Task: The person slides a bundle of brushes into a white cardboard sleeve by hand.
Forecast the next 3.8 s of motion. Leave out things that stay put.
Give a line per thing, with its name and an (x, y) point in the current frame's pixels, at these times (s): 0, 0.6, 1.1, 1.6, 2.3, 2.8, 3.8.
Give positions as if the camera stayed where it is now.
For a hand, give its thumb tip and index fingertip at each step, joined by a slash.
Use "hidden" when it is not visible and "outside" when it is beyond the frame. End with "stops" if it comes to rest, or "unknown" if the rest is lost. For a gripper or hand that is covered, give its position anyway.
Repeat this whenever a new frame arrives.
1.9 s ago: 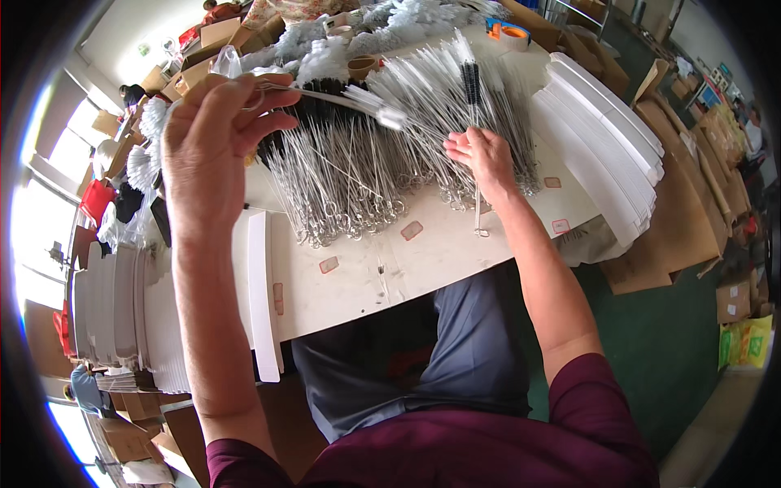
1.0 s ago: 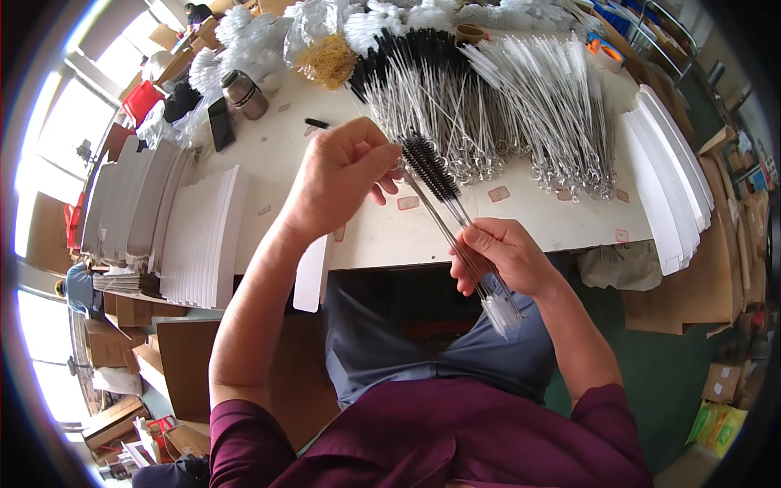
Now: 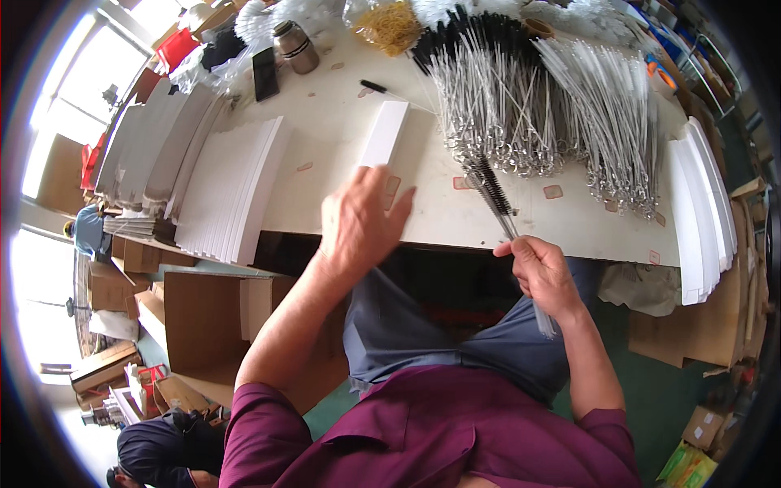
bundle of wire brushes: (509, 234) (482, 257) (444, 288) (445, 292) (446, 268) (449, 259) hidden
white cardboard sleeve: (376, 152) (354, 198) (338, 192) (317, 194) (318, 201) (323, 206) (347, 186)
left hand: (406, 197)/(385, 181) (350, 188)/(364, 199) (349, 184)/(357, 172) (326, 179)/(346, 174) (342, 198)/(355, 197) (355, 197)/(370, 196) (432, 255)/(432, 245)
right hand: (514, 239)/(498, 258) (487, 261)/(475, 281) (458, 298)/(458, 317) (457, 301)/(457, 321) (452, 287)/(450, 278) (446, 243)/(444, 249) (458, 226)/(455, 223)

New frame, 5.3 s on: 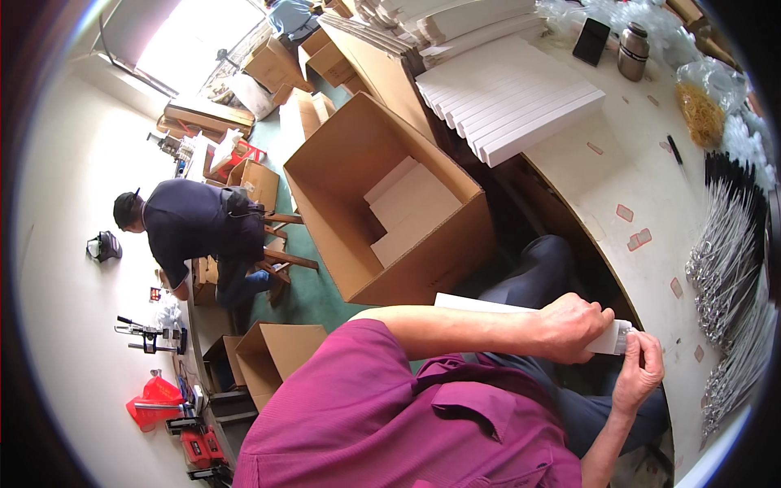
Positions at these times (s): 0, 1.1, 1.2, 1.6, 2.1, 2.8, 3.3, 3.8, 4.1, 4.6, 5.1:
white cardboard sleeve: (531, 320) (530, 325) (534, 328) (574, 333) (590, 343) (589, 341) (580, 345) (583, 347) (579, 345) stops
left hand: (581, 349)/(597, 320) (574, 351)/(586, 321) (573, 354)/(588, 320) (577, 350)/(591, 315) (596, 363)/(610, 315) (588, 358)/(602, 318) (581, 358)/(593, 327) (576, 362)/(589, 329) (576, 360)/(589, 327) (572, 360)/(585, 326) (571, 354)/(585, 322)
right hand: (633, 335)/(632, 335) (607, 332)/(613, 325) (608, 334)/(615, 326) (605, 335)/(608, 326) (619, 352)/(616, 333) (596, 346)/(608, 331) (597, 335)/(597, 334) (604, 338)/(597, 344) (597, 339)/(591, 346) (592, 338)/(590, 340) (573, 347)/(592, 328)

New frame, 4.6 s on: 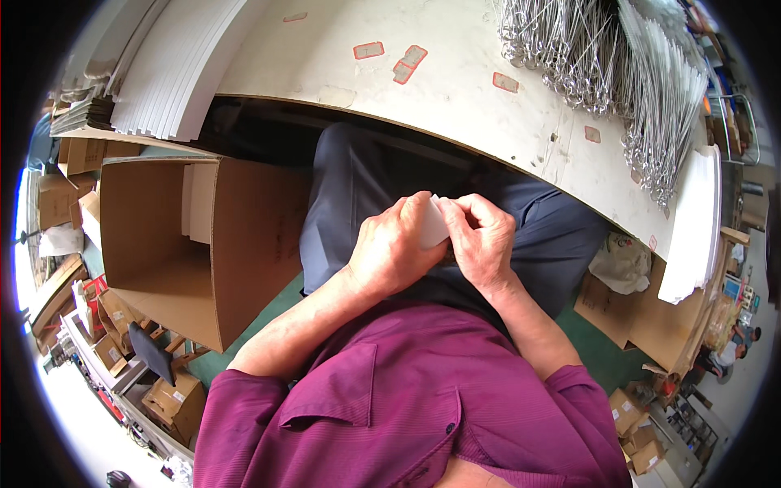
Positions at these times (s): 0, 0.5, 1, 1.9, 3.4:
white cardboard sleeve: (431, 224) (427, 218) (425, 216) (230, 16) (254, 19)
left hand: (441, 237)/(426, 195) (435, 231)/(423, 190) (442, 236)/(423, 191) (247, 46)/(237, 41) (239, 78)/(223, 46)
right hand: (442, 203)/(443, 206) (426, 229)/(434, 192) (451, 205)/(446, 180) (501, 128)/(503, 126) (505, 130)/(506, 129)

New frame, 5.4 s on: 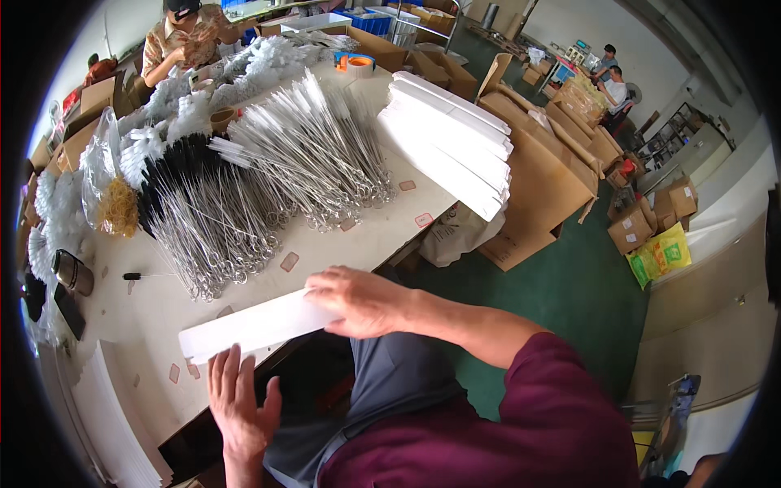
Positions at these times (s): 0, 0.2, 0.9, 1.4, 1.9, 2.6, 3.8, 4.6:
white cardboard sleeve: (269, 322) (258, 352) (247, 360) (245, 375) (241, 384) (242, 379) (247, 341) (262, 344)
left hand: (258, 386)/(234, 360) (281, 369)/(253, 326) (278, 354)/(255, 319) (276, 361)/(253, 329) (282, 364)/(261, 332) (293, 359)/(274, 326) (261, 353)/(234, 326) (235, 395)/(200, 369)
right hand: (331, 321)/(313, 292) (320, 347)/(289, 322) (316, 326)/(307, 294) (302, 330)/(303, 301) (300, 331)/(301, 330) (304, 350)/(279, 315) (304, 311)/(276, 293) (320, 317)/(303, 269)

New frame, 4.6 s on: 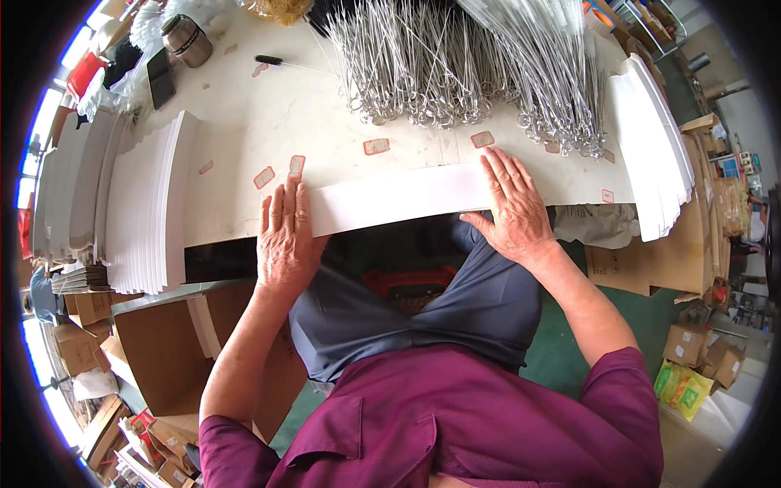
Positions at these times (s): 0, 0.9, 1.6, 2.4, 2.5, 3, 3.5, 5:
white cardboard sleeve: (393, 198) (391, 252) (396, 274) (397, 282) (397, 283) (401, 281) (402, 281) (296, 256)
left hand: (317, 230)/(301, 186) (405, 274)/(383, 233) (417, 282)/(401, 236) (415, 288)/(389, 242) (413, 289)/(387, 242) (414, 289)/(392, 259) (411, 291)/(392, 254) (322, 243)/(291, 229)
right hand: (468, 210)/(486, 156) (438, 246)/(450, 217) (419, 265)/(421, 265) (412, 267)/(409, 263) (407, 267)/(403, 261) (408, 261)/(412, 267) (407, 260)/(414, 266) (443, 184)/(442, 173)

